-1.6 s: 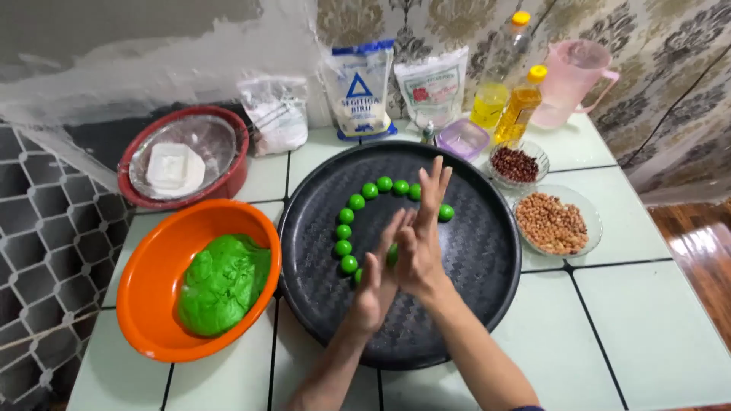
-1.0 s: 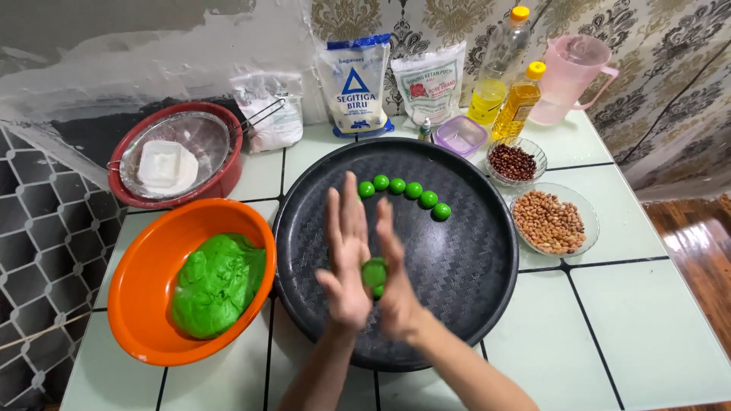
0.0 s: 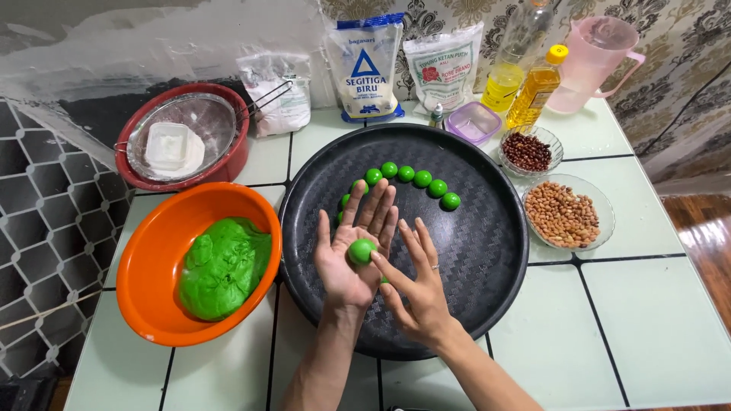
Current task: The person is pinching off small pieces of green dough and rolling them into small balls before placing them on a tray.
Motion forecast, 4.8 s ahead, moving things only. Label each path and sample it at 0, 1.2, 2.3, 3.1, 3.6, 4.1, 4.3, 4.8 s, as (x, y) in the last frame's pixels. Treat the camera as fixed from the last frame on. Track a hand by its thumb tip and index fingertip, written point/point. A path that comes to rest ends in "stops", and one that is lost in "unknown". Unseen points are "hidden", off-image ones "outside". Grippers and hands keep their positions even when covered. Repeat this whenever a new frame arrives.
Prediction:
small green dough ball: (362, 251) (364, 275) hidden (387, 252) (373, 259) (369, 256) (368, 255) (381, 259)
left hand: (322, 211)/(364, 183) (300, 234)/(352, 178) (317, 245)/(353, 204) (340, 236)/(386, 194) (323, 224)/(367, 171) (315, 221)/(351, 168) (316, 219)/(353, 168) (340, 219)/(378, 184)
right hand: (386, 283)/(374, 257) (345, 287)/(361, 220) (352, 267)/(364, 206) (377, 246)/(400, 182) (353, 249)/(385, 194) (372, 247)/(391, 188) (350, 255)/(371, 195) (342, 273)/(365, 204)

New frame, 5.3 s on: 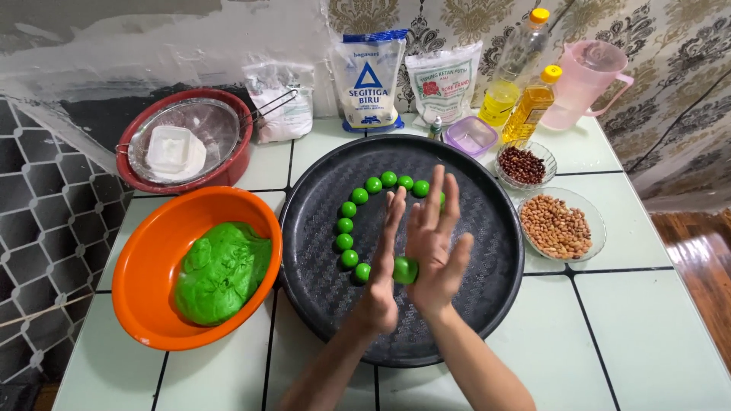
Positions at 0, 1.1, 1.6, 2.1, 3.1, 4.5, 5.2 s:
small green dough ball: (404, 271) (375, 283) hidden hidden hidden (404, 264) (404, 271)
left hand: (359, 288)/(392, 196) (337, 235)/(375, 189) (333, 251)/(379, 201) (349, 249)/(393, 206) (341, 234)/(384, 185) (336, 247)/(387, 198) (381, 243)/(398, 205)
right hand: (424, 249)/(419, 189) (371, 302)/(387, 230) (361, 285)/(379, 219) (378, 263)/(397, 205) (359, 298)/(372, 233) (376, 261)/(413, 207) (395, 247)/(410, 186)

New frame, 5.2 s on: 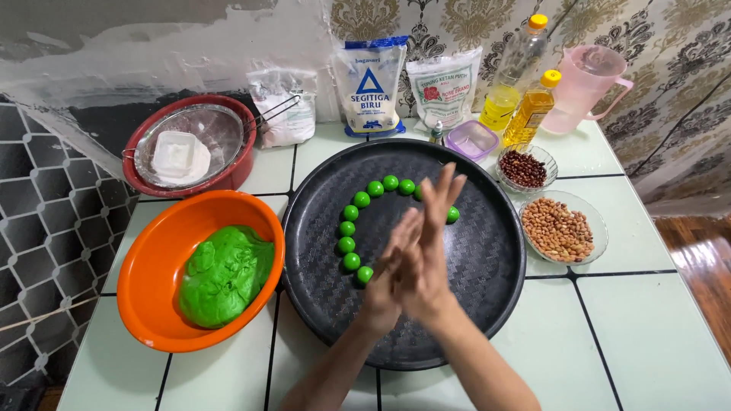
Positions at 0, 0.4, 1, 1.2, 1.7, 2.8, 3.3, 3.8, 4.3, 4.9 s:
small green dough ball: (407, 267) (407, 271) (389, 260) hidden hidden hidden (386, 279) (368, 284) (376, 274) (384, 263)
left hand: (384, 241)/(400, 204) (389, 250)/(392, 191) (319, 216)/(383, 182) (343, 229)/(404, 195) (322, 233)/(387, 201) (306, 235)/(364, 190) (353, 249)/(384, 218) (331, 252)/(367, 200) (318, 240)/(365, 191) (311, 232)/(370, 188)
right hand: (397, 244)/(412, 183) (465, 248)/(456, 186) (349, 287)/(346, 234) (346, 288)/(348, 231) (353, 287)/(361, 223) (355, 303)/(363, 243) (355, 281)/(376, 227) (358, 301)/(362, 250) (347, 284)/(356, 241) (370, 270)/(376, 230)

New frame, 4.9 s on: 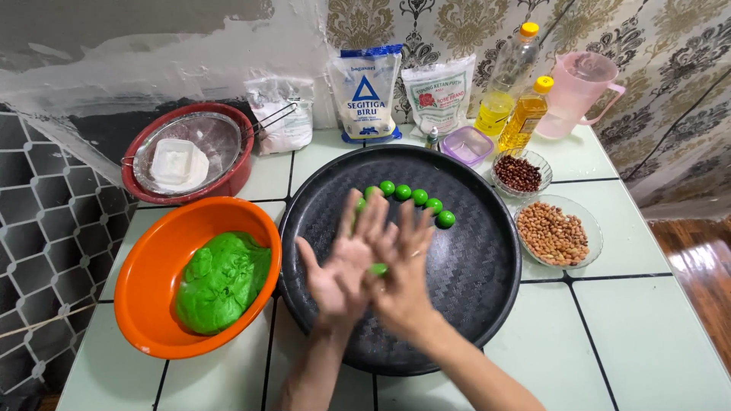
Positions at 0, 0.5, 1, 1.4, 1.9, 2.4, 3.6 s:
small green dough ball: (378, 269) (363, 282) (373, 287) (383, 291) (421, 299) hidden (369, 276)
left hand: (305, 239)/(364, 196) (327, 238)/(371, 198) (322, 247)/(380, 214) (341, 290)/(376, 212) (451, 387)/(458, 265) (467, 325)/(472, 251) (330, 237)/(363, 196)
right hand: (364, 277)/(369, 237) (339, 306)/(338, 253) (331, 293)/(338, 237) (419, 281)/(419, 218) (465, 248)/(423, 197) (438, 238)/(409, 223) (343, 289)/(353, 228)

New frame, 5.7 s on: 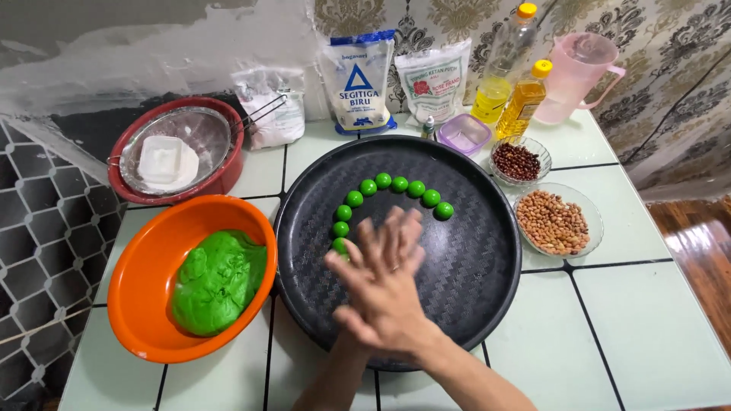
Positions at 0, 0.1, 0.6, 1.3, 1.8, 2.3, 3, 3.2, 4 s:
small green dough ball: hidden hidden hidden (360, 259) (354, 266) (358, 270) (364, 276) (377, 281) (375, 239)
left hand: (380, 239)/(388, 210) (362, 243)/(386, 214) (316, 247)/(370, 207) (297, 226)/(346, 190) (297, 232)/(342, 196) (311, 242)/(370, 209) (314, 271)/(345, 215) (318, 241)/(368, 197) (331, 220)/(376, 199)
right hand: (340, 306)/(335, 253) (357, 279)/(355, 229) (359, 268)/(355, 229) (446, 240)/(433, 202) (389, 268)/(369, 257) (331, 271)/(333, 216) (338, 291)/(346, 228) (339, 309)/(352, 251) (421, 207)/(434, 166)

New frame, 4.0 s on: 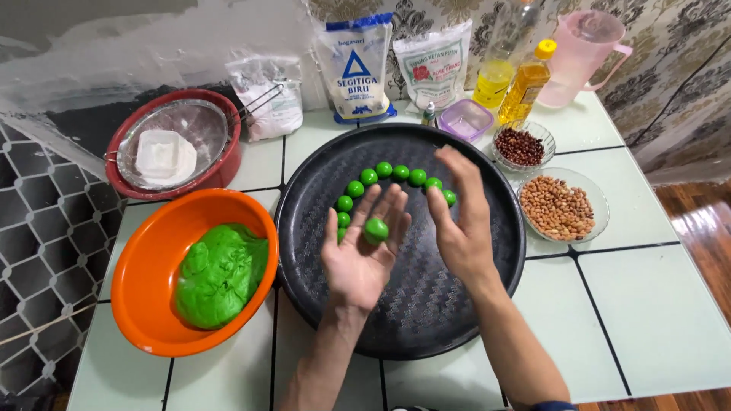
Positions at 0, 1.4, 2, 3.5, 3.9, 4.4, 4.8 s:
small green dough ball: (376, 231) (408, 276) (397, 279) hidden hidden hidden hidden
left hand: (331, 213)/(376, 190) (347, 233)/(347, 219) (337, 232)/(335, 219) (227, 252)/(221, 227) (250, 269)/(260, 253) (235, 259)/(251, 239) (236, 263)/(246, 249)
right hand: (422, 198)/(434, 154) (405, 285)/(396, 265) (401, 291)/(388, 260) (309, 295)/(293, 269) (269, 269)/(254, 255) (274, 271)/(261, 254) (263, 269)/(246, 244)

